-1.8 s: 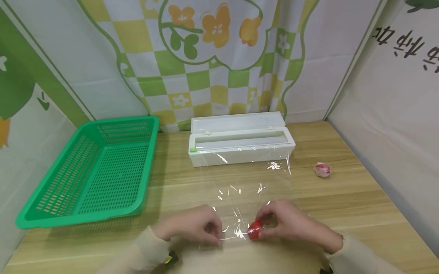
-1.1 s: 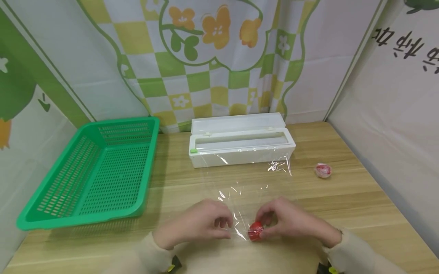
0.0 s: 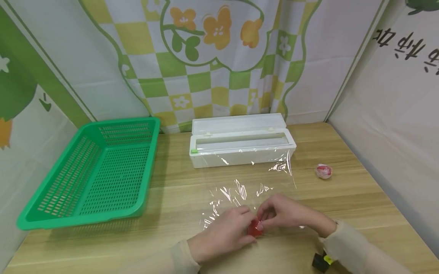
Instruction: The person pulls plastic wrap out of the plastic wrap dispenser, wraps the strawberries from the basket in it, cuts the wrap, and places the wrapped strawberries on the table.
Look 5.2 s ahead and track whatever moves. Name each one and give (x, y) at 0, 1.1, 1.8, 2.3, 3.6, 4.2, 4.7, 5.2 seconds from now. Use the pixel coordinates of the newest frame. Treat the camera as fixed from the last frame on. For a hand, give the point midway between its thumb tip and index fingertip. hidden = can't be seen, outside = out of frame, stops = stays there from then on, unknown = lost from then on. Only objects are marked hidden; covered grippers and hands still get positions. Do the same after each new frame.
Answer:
red strawberry: (255, 228) (257, 224) (255, 219) (254, 217) (253, 208) (251, 203) (250, 197) (249, 192)
sheet of clear plastic wrap: (248, 195) (249, 191) (248, 188) (248, 187) (247, 181) (246, 179) (246, 176) (246, 173)
left hand: (250, 231) (253, 222) (249, 212) (250, 218) (246, 202) (247, 203) (246, 196) (244, 189)
right hand: (252, 225) (252, 224) (250, 216) (251, 213) (249, 206) (247, 197) (249, 191) (244, 192)

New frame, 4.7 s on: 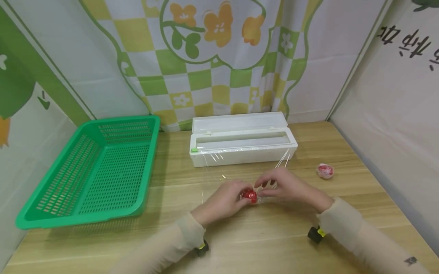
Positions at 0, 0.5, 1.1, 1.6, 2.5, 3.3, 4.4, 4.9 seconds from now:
red strawberry: (250, 197) (250, 192) (248, 189) (248, 187) (247, 181) stops
left hand: (247, 195) (245, 188) (243, 188) (242, 185) (240, 178) (227, 172) (199, 158) (198, 160)
right hand: (250, 190) (245, 192) (244, 187) (244, 183) (241, 181) stops

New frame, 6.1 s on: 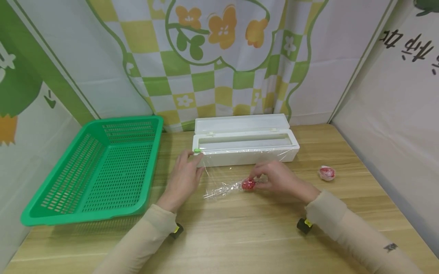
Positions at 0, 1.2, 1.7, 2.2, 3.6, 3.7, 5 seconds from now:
green cutter slider: (197, 151) (197, 151) (196, 151) (202, 150) (209, 150) (209, 150) hidden
right hand: (244, 183) (203, 152) (191, 152) (198, 152) (205, 152) stops

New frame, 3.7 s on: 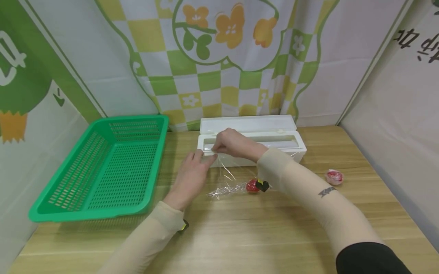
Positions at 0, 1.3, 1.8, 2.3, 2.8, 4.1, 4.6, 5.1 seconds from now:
sheet of clear plastic wrap: (240, 177) (240, 177) (240, 177) (240, 177) (240, 177) (240, 177) (240, 177) (249, 180)
green cutter slider: (214, 151) hidden hidden hidden hidden hidden (303, 146) (303, 146)
right hand: (209, 152) (209, 151) (213, 153) (243, 150) (282, 149) (284, 153) (252, 181) (242, 188)

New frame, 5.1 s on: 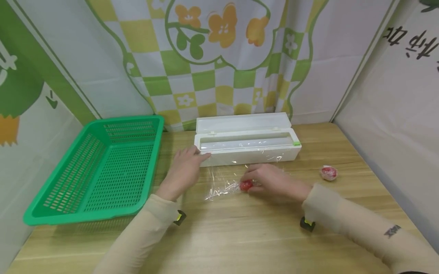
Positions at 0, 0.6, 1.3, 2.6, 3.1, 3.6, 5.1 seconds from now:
red strawberry: (246, 186) (247, 196) (248, 205) (246, 211) (248, 211) (248, 211) (245, 208)
sheet of clear plastic wrap: (242, 177) (244, 185) (248, 197) (251, 197) (251, 199) (252, 200) (249, 204)
left hand: (196, 159) (196, 160) (215, 184) (239, 213) (241, 211) (241, 209) (241, 204)
right hand: (238, 186) (238, 196) (240, 205) (239, 209) (242, 207) stops

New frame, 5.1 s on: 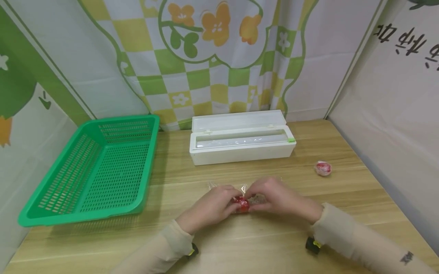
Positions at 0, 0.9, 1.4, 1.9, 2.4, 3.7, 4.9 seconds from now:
red strawberry: (241, 205) (242, 201) (240, 199) (239, 196) (238, 192) (238, 187) (232, 182)
sheet of clear plastic wrap: (243, 199) (242, 199) (242, 199) (240, 196) (240, 192) (242, 185) (241, 181)
left hand: (237, 201) (235, 197) (234, 197) (233, 195) (230, 191) (235, 191) (231, 183)
right hand: (239, 203) (239, 198) (237, 197) (236, 193) (235, 193) (235, 185) (235, 182)

